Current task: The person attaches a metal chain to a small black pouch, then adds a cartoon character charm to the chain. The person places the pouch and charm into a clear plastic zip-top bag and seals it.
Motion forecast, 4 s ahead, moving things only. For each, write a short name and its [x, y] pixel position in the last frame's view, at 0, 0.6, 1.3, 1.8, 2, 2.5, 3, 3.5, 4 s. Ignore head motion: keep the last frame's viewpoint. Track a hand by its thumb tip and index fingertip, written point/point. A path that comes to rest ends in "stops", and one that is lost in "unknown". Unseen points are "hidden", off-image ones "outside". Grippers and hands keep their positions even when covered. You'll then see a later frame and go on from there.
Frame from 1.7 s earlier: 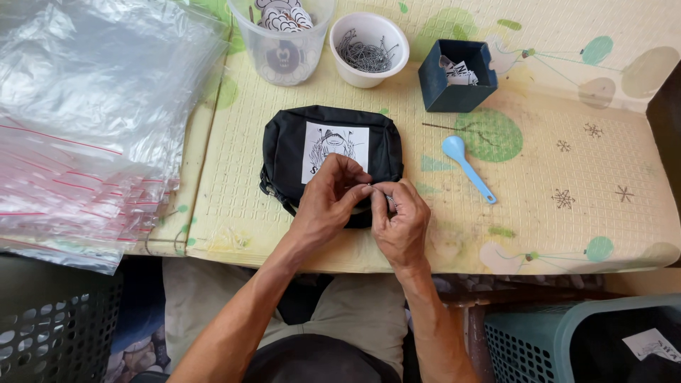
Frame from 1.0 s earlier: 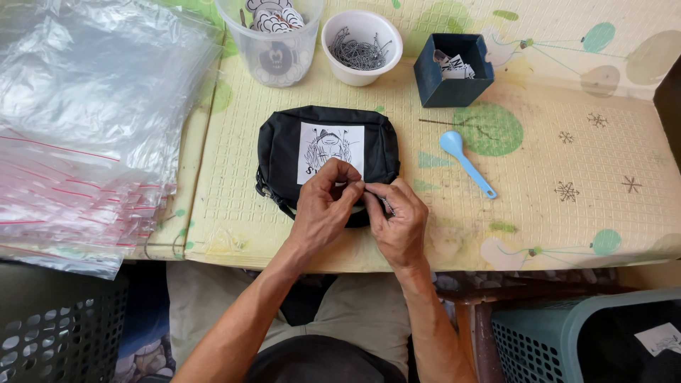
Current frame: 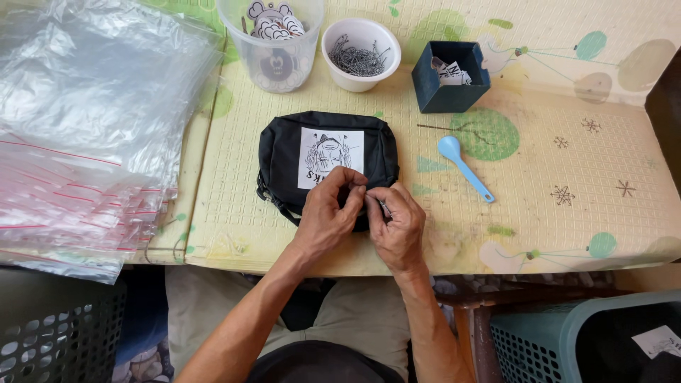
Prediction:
red skull-and-crossbones charm: hidden hidden hidden hidden hidden hidden [274, 24] [340, 180] [345, 199]
left hand: [360, 187]/[366, 183] [368, 177]/[366, 168] [254, 29]/[259, 26] [253, 33]/[261, 29] [255, 35]/[264, 29] [253, 28]/[263, 38] [263, 3]/[273, 3] [340, 158]/[351, 146] [363, 220]/[356, 181]

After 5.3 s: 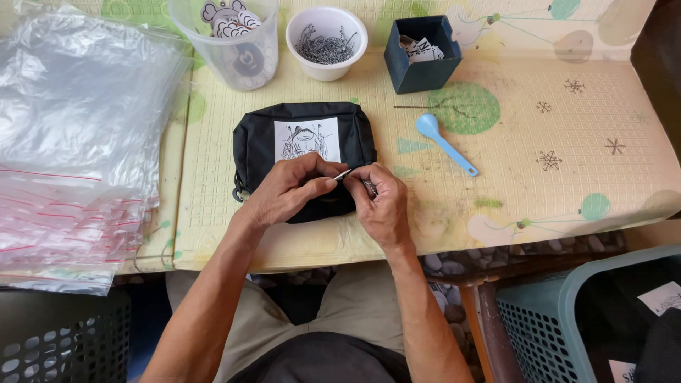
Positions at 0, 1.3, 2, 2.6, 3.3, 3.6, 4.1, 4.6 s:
red skull-and-crossbones charm: [336, 178] [328, 188] [334, 196] [328, 195] [326, 194] stops
short metal chain: [368, 187] [365, 189] [347, 187] [339, 184] [338, 183] [337, 182] [335, 181] [333, 178]
left hand: [334, 182]/[338, 178] [339, 179]/[340, 169] [335, 181]/[336, 180] [334, 181]/[331, 175] [330, 188]/[326, 177] stops
right hand: [347, 178]/[347, 181] [348, 178]/[346, 182] [359, 186]/[350, 180] [344, 189]/[343, 182] [340, 191]/[344, 170] [359, 189]/[353, 173] [343, 185]/[340, 181] [338, 181]/[340, 179]

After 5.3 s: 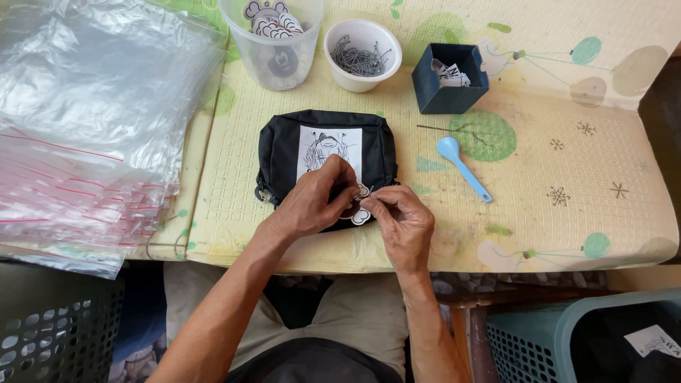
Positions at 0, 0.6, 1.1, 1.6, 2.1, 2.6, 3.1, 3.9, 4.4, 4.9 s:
left hand: [352, 193]/[349, 185] [357, 189]/[349, 179] [360, 194]/[354, 188] [361, 198]/[359, 189] [358, 198]/[358, 189] [361, 196]/[360, 189] [362, 196]/[359, 189] [358, 196]/[356, 187] [357, 199]/[355, 189] [355, 205]/[360, 194]
right hand: [361, 198]/[369, 198] [368, 198]/[371, 194] [367, 194]/[367, 198] [374, 193]/[371, 203] [375, 197]/[370, 188] [367, 204]/[370, 203] stops

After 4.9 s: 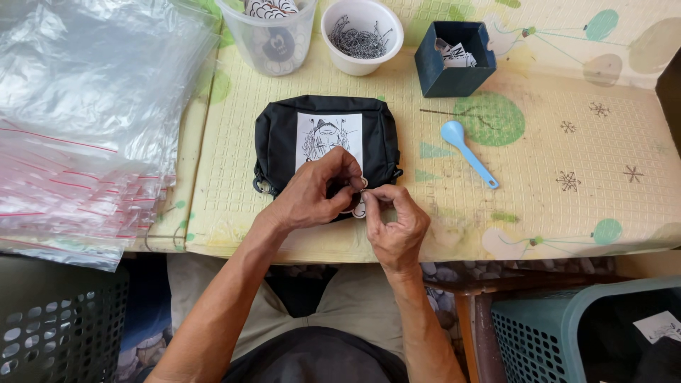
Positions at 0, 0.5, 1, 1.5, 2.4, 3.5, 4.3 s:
small black pouch with white patch: [327, 152] [327, 152] [327, 152] [327, 152] [327, 152] [336, 153] [341, 159]
red skull-and-crossbones charm: [348, 198] [348, 199] [347, 197] [346, 197] [348, 187] [363, 180] [378, 179]
short metal chain: [362, 193] [363, 193] [362, 189] [361, 186] [386, 188] [388, 194] [394, 205]
left hand: [353, 193]/[359, 181] [359, 194]/[358, 179] [357, 186]/[354, 175] [356, 184]/[351, 177] [362, 203]/[373, 184] [369, 211]/[385, 182] [389, 209]/[400, 204]
right hand: [366, 190]/[370, 194] [365, 190]/[372, 193] [364, 190]/[371, 186] [362, 186]/[369, 178] [401, 189]/[401, 194] [415, 187]/[411, 189] [393, 204]/[391, 203]

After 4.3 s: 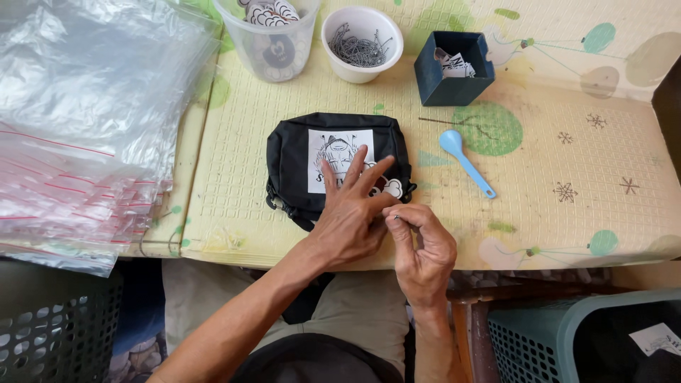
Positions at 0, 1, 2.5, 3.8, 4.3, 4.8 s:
red skull-and-crossbones charm: [376, 188] [371, 188] [374, 187] [363, 201] stops
short metal chain: [392, 216] [400, 197] hidden hidden hidden hidden
left hand: [387, 218]/[397, 213] [384, 210]/[382, 198] [382, 211]/[375, 196] [343, 213]/[316, 181] [335, 207]/[313, 178] [330, 206]/[309, 180]
right hand: [390, 215]/[389, 214] [430, 180]/[430, 187] [379, 144]/[376, 148] [476, 59]/[474, 61] [471, 45]/[458, 48] [410, 55]/[403, 44]

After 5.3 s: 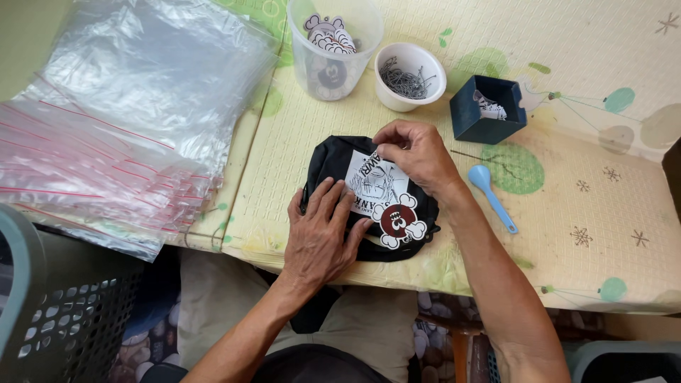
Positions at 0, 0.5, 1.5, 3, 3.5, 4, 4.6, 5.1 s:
small white NAWRI label: [371, 163] [373, 174] [365, 179] [371, 181] stops
left hand: [371, 219]/[354, 195] [371, 220]/[353, 197] [370, 219]/[353, 198] [372, 221]/[354, 200] [368, 220]/[352, 198] [343, 202]/[335, 187] [338, 202]/[331, 187] [341, 198]/[328, 183]
right hand: [378, 149]/[373, 141] [390, 170]/[384, 164] [368, 178]/[365, 173] [382, 177]/[367, 182] [433, 182]/[439, 168] [401, 205]/[424, 183] [403, 201]/[422, 183] [411, 203]/[422, 182]

